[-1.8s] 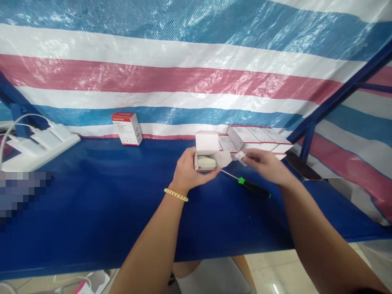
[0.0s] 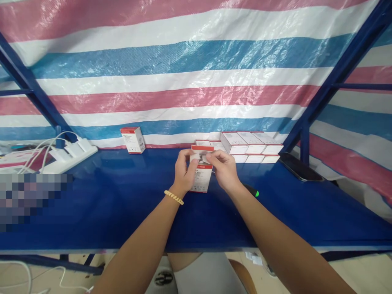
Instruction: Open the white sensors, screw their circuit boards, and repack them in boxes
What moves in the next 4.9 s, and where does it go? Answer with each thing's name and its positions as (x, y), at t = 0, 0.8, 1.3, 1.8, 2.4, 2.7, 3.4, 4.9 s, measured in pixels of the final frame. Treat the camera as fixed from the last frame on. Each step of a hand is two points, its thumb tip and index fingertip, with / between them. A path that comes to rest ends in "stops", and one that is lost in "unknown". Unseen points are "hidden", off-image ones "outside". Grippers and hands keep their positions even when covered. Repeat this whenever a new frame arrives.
red and white cardboard box: (202, 170) (201, 173) (200, 169) (203, 160) (155, 144) (149, 140) (150, 139) (146, 140)
red and white cardboard box: (234, 143) (234, 143) (234, 143) (234, 143) (234, 143) (234, 143) (234, 142) (184, 151)
left hand: (195, 159)/(192, 154) (192, 155)/(200, 155) (204, 164)/(196, 145) (205, 175)/(198, 147) (162, 148)/(150, 133) (152, 142)/(139, 129) (152, 138)/(137, 123) (183, 148)/(181, 147)
right hand: (206, 154)/(210, 160) (199, 168)/(199, 162) (196, 167)/(203, 152) (199, 163)/(201, 152) (200, 165)/(203, 151) (199, 166)/(199, 154) (227, 153)/(233, 142) (185, 177)/(190, 156)

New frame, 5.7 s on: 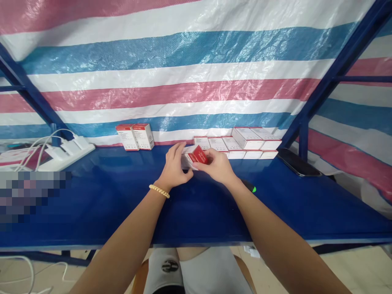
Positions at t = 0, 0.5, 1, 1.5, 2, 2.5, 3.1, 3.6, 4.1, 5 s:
red and white cardboard box: (193, 157) (189, 156) (189, 160) (189, 155) (186, 152) (181, 157) stops
small white screw packet: hidden hidden hidden hidden hidden hidden hidden (201, 155) (221, 169) (221, 169)
left hand: (190, 168)/(187, 143) (198, 167)/(188, 147) (192, 165)/(195, 150) (195, 165)/(187, 140) (199, 171)/(182, 135) (193, 164)/(191, 144) (188, 167)/(194, 148) (189, 165)/(189, 144) (189, 169)/(192, 147) (192, 171)/(204, 156)
right hand: (193, 164)/(199, 158) (211, 141)/(203, 155) (203, 152)/(201, 153) (198, 162)/(193, 151) (194, 160)/(194, 150) (194, 160)/(198, 157) (194, 165)/(192, 153) (204, 156)/(206, 153) unknown

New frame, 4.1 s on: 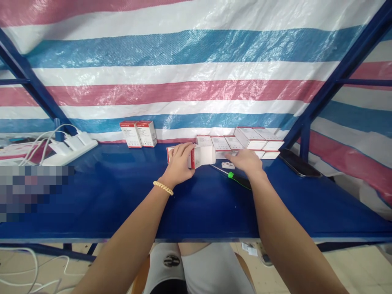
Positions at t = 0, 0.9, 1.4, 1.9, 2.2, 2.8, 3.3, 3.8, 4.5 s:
red and white cardboard box: (185, 156) (183, 157) (184, 158) (181, 156) (180, 156) (176, 145) (156, 153) stops
white sensor: hidden hidden hidden hidden (201, 156) (210, 140) (200, 163) (207, 155) (205, 149)
clear plastic bag: hidden hidden hidden hidden (203, 158) (211, 143) (200, 166) (208, 154) (208, 148)
left hand: (192, 167)/(196, 145) (195, 169)/(208, 154) (194, 169)/(206, 152) (188, 166)/(200, 147) (191, 166)/(194, 145) (185, 151)/(167, 132) (179, 144)/(152, 129) (212, 174)/(199, 141) (207, 163)/(196, 143)

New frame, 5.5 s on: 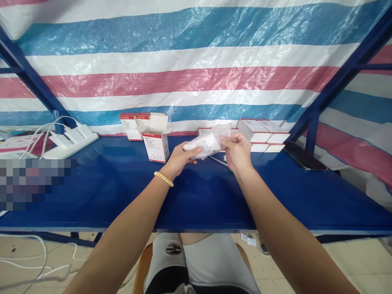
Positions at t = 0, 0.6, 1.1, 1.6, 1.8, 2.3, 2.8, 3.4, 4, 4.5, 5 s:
white sensor: (202, 146) (194, 140) (199, 144) (198, 145) (197, 144) (184, 143) (196, 146) (210, 142) (211, 147) (208, 156) (204, 154)
clear plastic bag: (214, 139) (212, 145) (200, 154) (185, 164) stops
left hand: (203, 148)/(199, 146) (192, 140)/(192, 140) (202, 148)/(199, 143) (198, 141)/(189, 136) (191, 136)/(188, 139) (181, 137)/(178, 135) (188, 142)/(186, 141) (209, 158)/(203, 140) (211, 164)/(205, 142) (205, 162)/(200, 147) (203, 159)/(197, 145)
right hand: (220, 135)/(230, 139) (212, 140)/(216, 138) (201, 146)/(206, 133) (212, 140)/(216, 142) (221, 137)/(224, 138) (265, 133)/(266, 134) (212, 135)/(222, 136) (213, 137)/(220, 132) (211, 140)/(206, 143) (213, 154)/(199, 151) (207, 155)/(200, 145)

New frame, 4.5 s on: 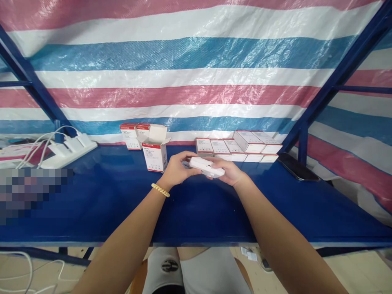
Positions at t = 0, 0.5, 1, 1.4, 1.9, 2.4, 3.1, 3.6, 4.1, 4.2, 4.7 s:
white sensor: (206, 167) (203, 164) (202, 162) (203, 157) (195, 157) (205, 163) (194, 158) (194, 166) (195, 170) stops
green and black screwdriver: (252, 190) (252, 190) (252, 190) (252, 190) (252, 190) (252, 190) (238, 172) (238, 159) (234, 161) stops
left hand: (203, 172)/(199, 157) (201, 169)/(195, 155) (199, 167)/(197, 156) (198, 161)/(190, 146) (197, 153)/(189, 149) (205, 174)/(205, 153) (199, 165)/(193, 147) (196, 174)/(196, 159) (198, 181)/(198, 163) stops
right hand: (211, 165)/(198, 161) (205, 165)/(198, 155) (200, 167)/(200, 157) (200, 168)/(203, 151) (195, 171)/(197, 149) (209, 146)/(200, 159) (246, 173)/(253, 177) (251, 145)/(247, 156) (247, 147)/(244, 156) (246, 149)/(243, 157) (246, 150)/(243, 157)

